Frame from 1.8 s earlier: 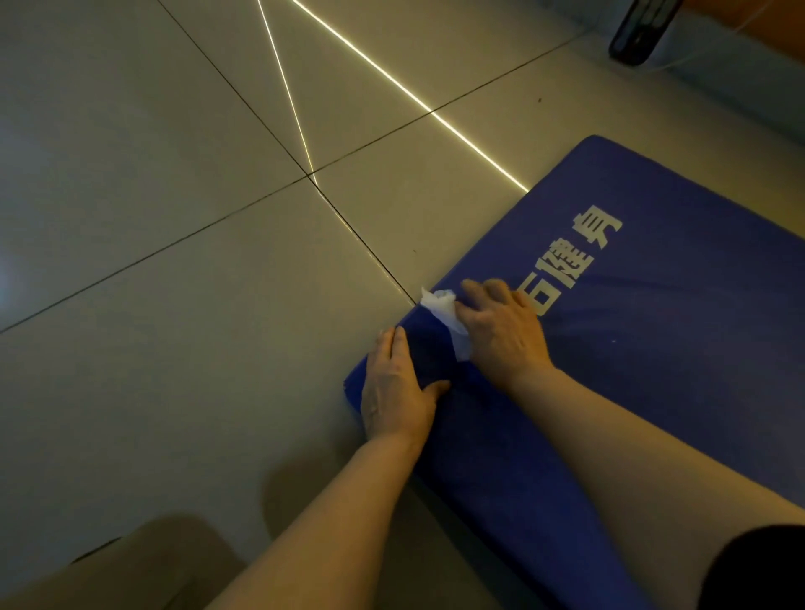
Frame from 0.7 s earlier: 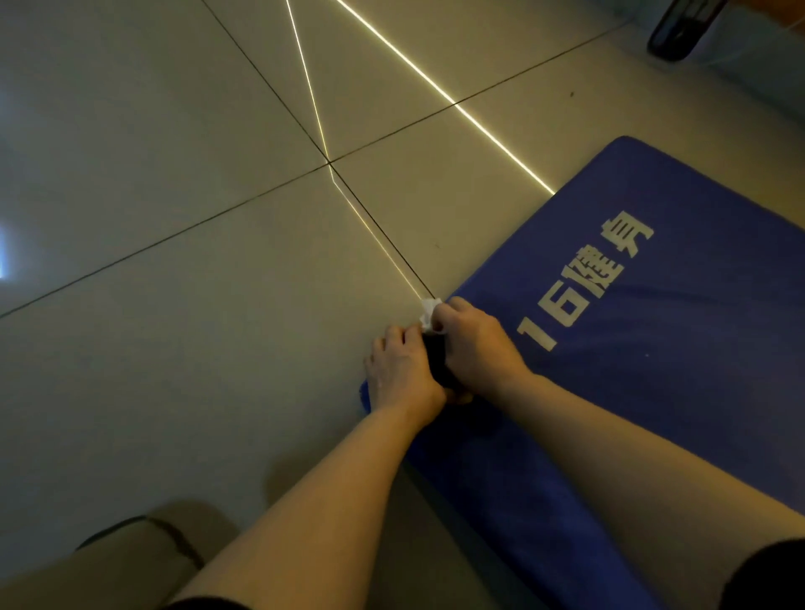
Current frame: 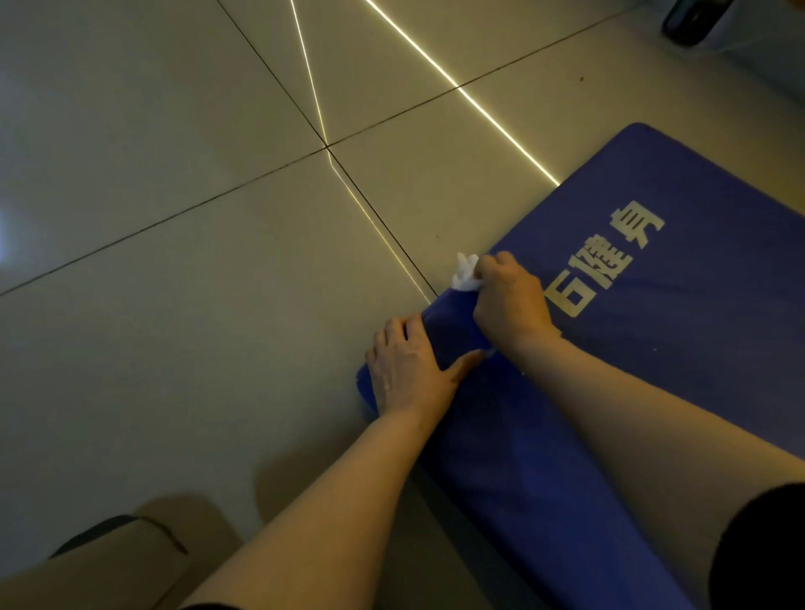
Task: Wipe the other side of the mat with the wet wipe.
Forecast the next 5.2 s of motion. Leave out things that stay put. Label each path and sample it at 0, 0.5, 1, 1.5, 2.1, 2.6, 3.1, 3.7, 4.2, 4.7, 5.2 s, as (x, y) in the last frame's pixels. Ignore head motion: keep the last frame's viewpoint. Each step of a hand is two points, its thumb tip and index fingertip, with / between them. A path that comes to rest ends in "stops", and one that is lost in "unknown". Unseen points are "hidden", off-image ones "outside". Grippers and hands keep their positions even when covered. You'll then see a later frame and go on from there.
white wet wipe: (469, 273) (468, 265) (494, 270) (509, 237) (536, 214) (522, 227) (527, 232) (557, 202) (565, 182) (581, 176) (594, 162)
left hand: (477, 344)/(419, 311) (478, 345)/(444, 297) (504, 321)/(486, 285) (511, 324)/(493, 289) (512, 324)/(492, 287) (512, 323)/(492, 287) (513, 325)/(493, 288) (513, 327)/(505, 293) (511, 329)/(504, 295) (510, 325)/(507, 288) (585, 247)/(562, 212)
right hand: (488, 287)/(476, 269) (480, 276)/(478, 276) (506, 273)/(505, 272) (523, 241)/(518, 234) (547, 225)/(545, 215) (536, 233)/(531, 233) (539, 240)/(536, 242) (573, 210)/(565, 205) (582, 193)/(572, 185) (594, 192)/(588, 179) (609, 173)/(602, 162)

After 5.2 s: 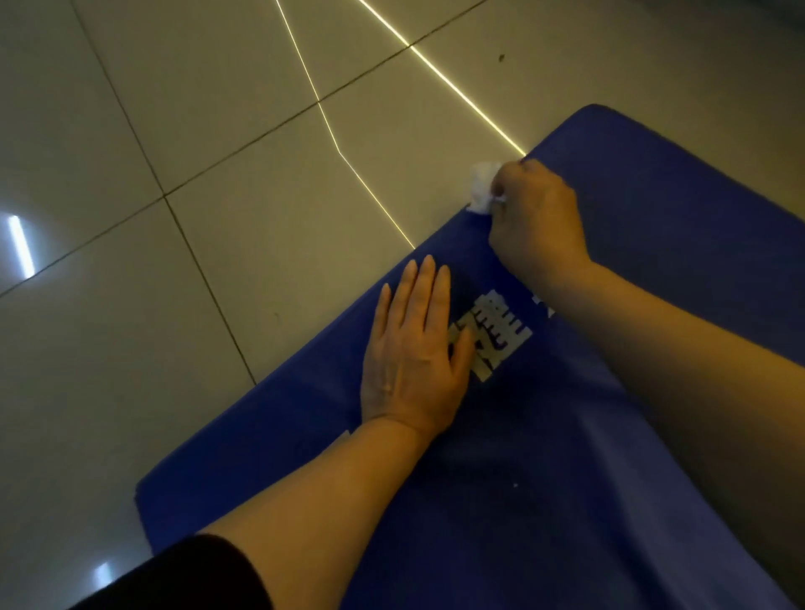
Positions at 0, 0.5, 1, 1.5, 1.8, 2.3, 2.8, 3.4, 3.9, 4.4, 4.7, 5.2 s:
white wet wipe: (485, 189) (469, 216) (479, 204) (539, 149) (506, 193) (545, 159) (588, 122) (592, 113) (642, 117) (636, 146) (619, 155) (597, 169)
left hand: (459, 325)/(435, 270) (465, 330)/(448, 268) (465, 328)/(449, 270) (466, 328)/(450, 270) (466, 329)/(450, 272) (468, 327)/(455, 271) (529, 271)/(520, 238) (558, 259)/(541, 215) stops
right hand: (507, 204)/(498, 187) (491, 249)/(481, 225) (504, 230)/(499, 224) (555, 168)/(552, 164) (534, 214)/(528, 211) (565, 179)/(558, 170) (606, 140)/(599, 124) (618, 132)/(607, 122) (665, 135)/(653, 126) (656, 165)/(647, 159) (636, 176)/(629, 168) (593, 180)/(598, 163)

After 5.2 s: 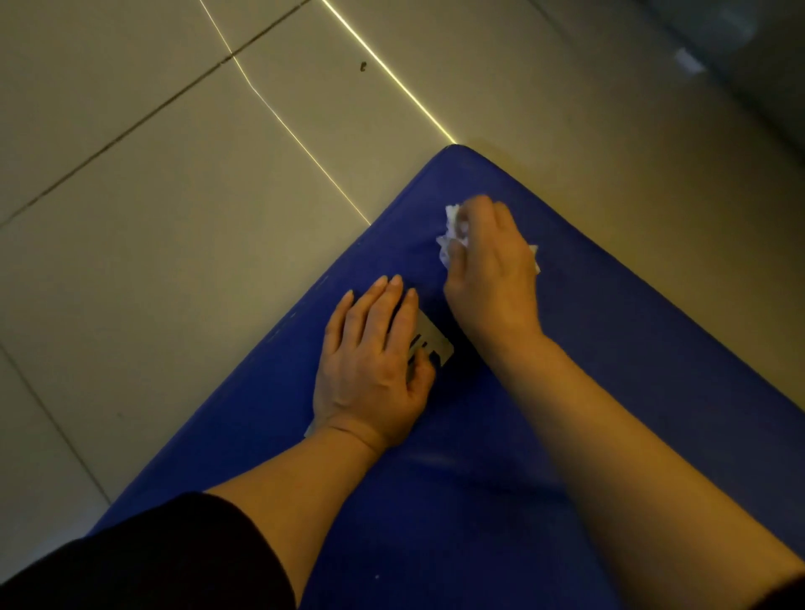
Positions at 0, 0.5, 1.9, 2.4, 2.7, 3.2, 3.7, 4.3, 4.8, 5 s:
white wet wipe: (458, 236) (438, 260) (393, 344) (361, 327) (390, 390) (347, 378) (336, 381) (318, 448) (297, 493) (296, 476)
left hand: (417, 344)/(401, 286) (419, 342)/(399, 287) (343, 463)/(300, 381) (346, 456)/(304, 376) (346, 451)/(302, 373) (347, 456)/(304, 375) (348, 462)/(307, 376) (259, 575)/(243, 475) stops
right hand: (455, 247)/(459, 230) (433, 260)/(436, 257) (399, 336)/(398, 334) (362, 324)/(363, 323) (385, 397)/(386, 395) (345, 379)/(352, 376) (334, 377)/(338, 382) (322, 444)/(323, 453) (295, 492)/(299, 492) (293, 478)/(298, 474)

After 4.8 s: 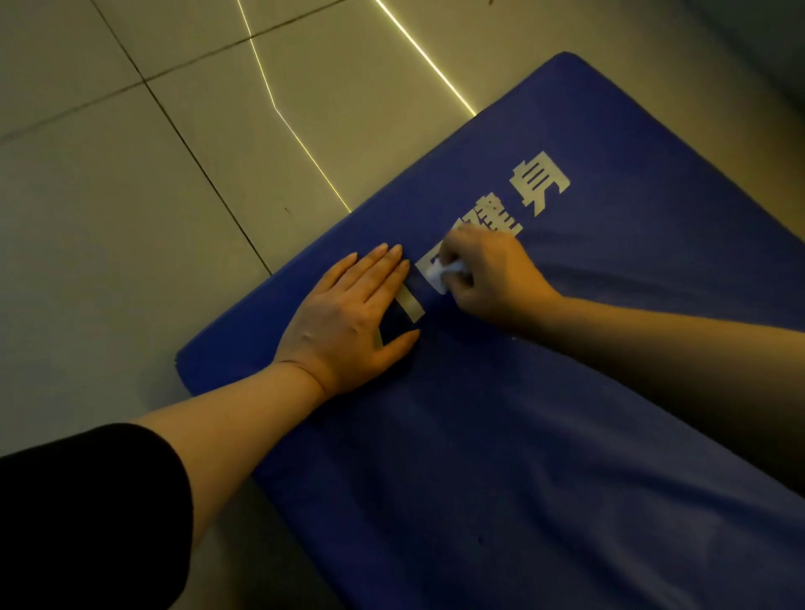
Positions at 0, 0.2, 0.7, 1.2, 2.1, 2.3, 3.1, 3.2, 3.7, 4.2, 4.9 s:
white wet wipe: (447, 270) (447, 257) (420, 248) (395, 268) (365, 290) (388, 344) (332, 334) (353, 396) (326, 394) (302, 409) (245, 403)
left hand: (414, 325)/(397, 257) (415, 326)/(397, 257) (412, 329)/(374, 258) (350, 366)/(340, 305) (349, 369)/(321, 301) (349, 370)/(319, 304) (265, 468)/(251, 336) (272, 465)/(251, 336) (255, 484)/(218, 356) (267, 479)/(209, 371) (271, 473)/(174, 375)
right hand: (445, 270)/(449, 269) (444, 258)/(448, 255) (419, 246)/(426, 249) (395, 260)/(400, 263) (359, 287)/(370, 285) (389, 342)/(393, 347) (332, 331)/(336, 339) (356, 392)/(359, 398) (326, 386)/(328, 390) (294, 406)/(300, 405) (246, 394)/(246, 403)

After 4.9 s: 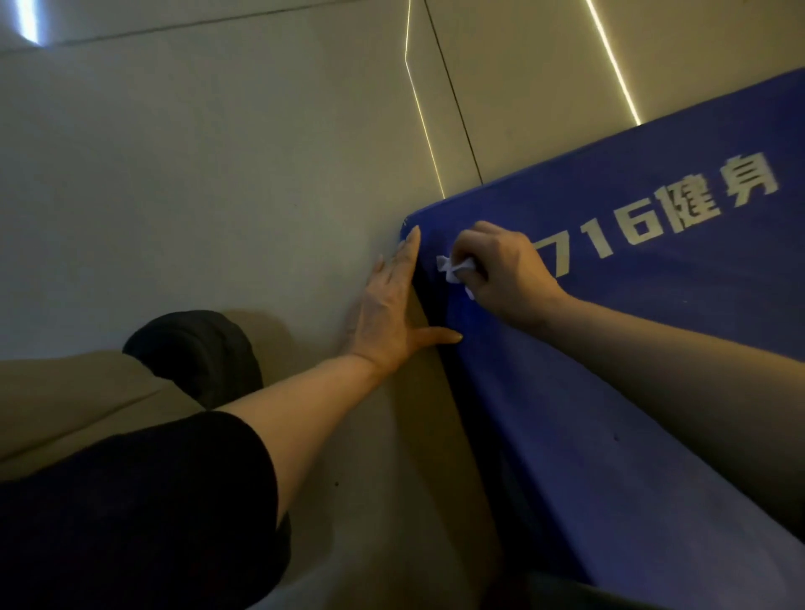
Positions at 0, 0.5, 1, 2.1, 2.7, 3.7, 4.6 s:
white wet wipe: (455, 270) (432, 279) (473, 330) (546, 381) (531, 328) (548, 272) (566, 271)
left hand: (459, 330)/(414, 229) (452, 335)/(429, 320) (461, 373)/(431, 321) (527, 393)/(485, 289) (523, 369)/(508, 260) (529, 376)/(528, 242) (528, 375)/(531, 239)
right hand: (457, 264)/(458, 270) (429, 274)/(433, 279) (470, 335)/(472, 338) (560, 399)/(560, 398) (549, 330)/(540, 326) (545, 270)/(542, 258) (566, 270)/(565, 257)

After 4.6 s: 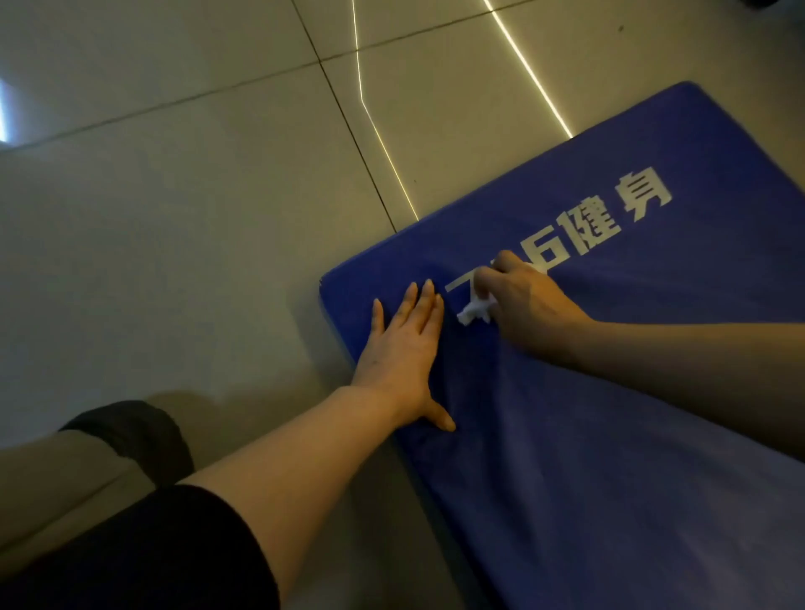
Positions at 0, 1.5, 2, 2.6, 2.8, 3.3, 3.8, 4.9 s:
white wet wipe: (479, 308) (557, 316) (577, 288) (575, 310) (572, 243) (586, 232) (620, 230) (677, 224)
left hand: (457, 417)/(440, 284) (506, 368)/(520, 249) (509, 368)/(519, 248) (510, 368)/(521, 246) (512, 369)/(522, 246) (529, 368)/(523, 246) (575, 236)/(596, 198) (603, 231)/(608, 192)
right hand: (479, 307)/(475, 296) (549, 312)/(561, 312) (570, 316)/(571, 310) (574, 352)/(560, 303) (569, 276)/(556, 227) (585, 265)/(575, 215) (619, 259)/(612, 217) (669, 263)/(671, 212)

